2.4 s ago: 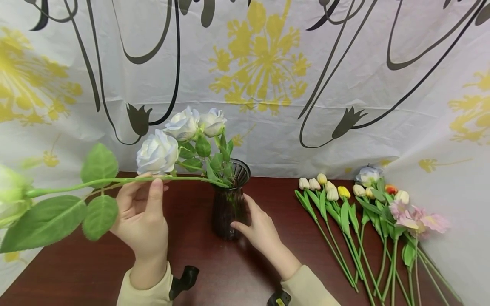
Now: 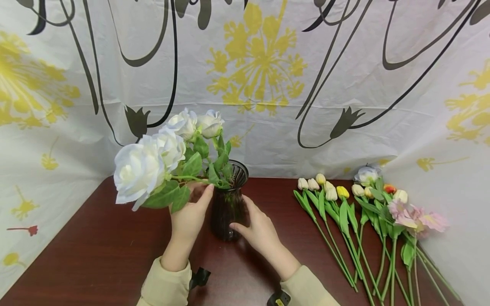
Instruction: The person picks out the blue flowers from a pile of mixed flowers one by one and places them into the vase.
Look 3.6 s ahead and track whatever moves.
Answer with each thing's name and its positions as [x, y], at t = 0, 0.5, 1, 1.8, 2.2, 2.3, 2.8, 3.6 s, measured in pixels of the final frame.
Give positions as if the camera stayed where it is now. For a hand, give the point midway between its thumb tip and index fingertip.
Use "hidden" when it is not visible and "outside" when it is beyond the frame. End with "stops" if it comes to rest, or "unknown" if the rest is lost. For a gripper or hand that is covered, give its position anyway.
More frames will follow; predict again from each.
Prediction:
left hand: [216, 184] [214, 188] [212, 189] [224, 191] stops

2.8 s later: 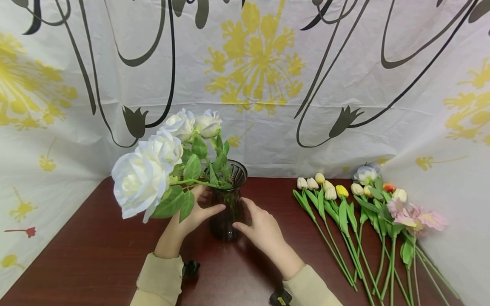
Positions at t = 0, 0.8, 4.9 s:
right hand: [242, 211] [274, 203] unknown

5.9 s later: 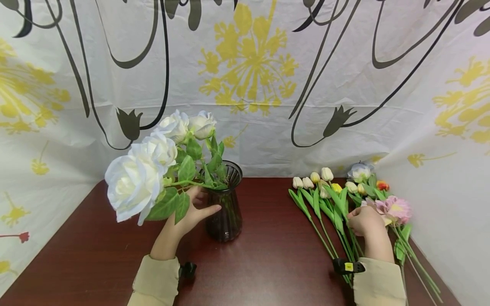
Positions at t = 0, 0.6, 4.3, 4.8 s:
pink iris: [393, 221] [393, 221] [393, 219] [379, 202]

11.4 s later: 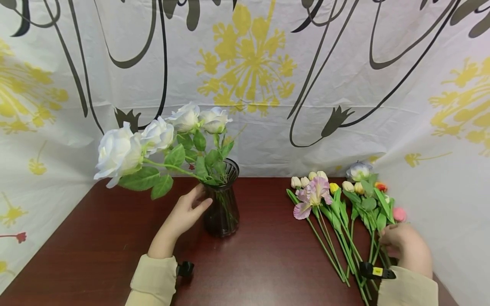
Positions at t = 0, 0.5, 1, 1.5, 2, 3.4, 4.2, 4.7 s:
pale blue rose: hidden hidden hidden [362, 175] [347, 158] [256, 158] [231, 163] [224, 166]
left hand: [213, 190] [212, 191] [213, 191] [213, 193] [212, 197] [234, 207] [252, 211] [251, 209]

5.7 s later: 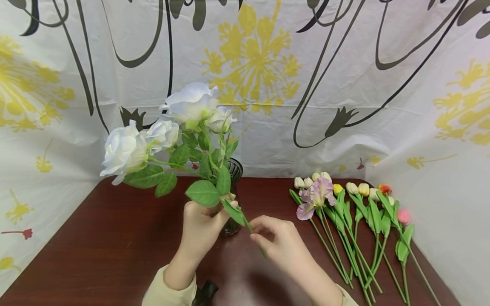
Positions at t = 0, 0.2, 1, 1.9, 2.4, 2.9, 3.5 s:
pale blue rose: [211, 162] [196, 160] [127, 147] [92, 154] [71, 161] [66, 165] [106, 161]
left hand: [240, 199] [229, 194] [179, 177] [166, 176] [155, 175] [150, 175] [180, 175]
right hand: [253, 235] [252, 235] [250, 214] [234, 205] stops

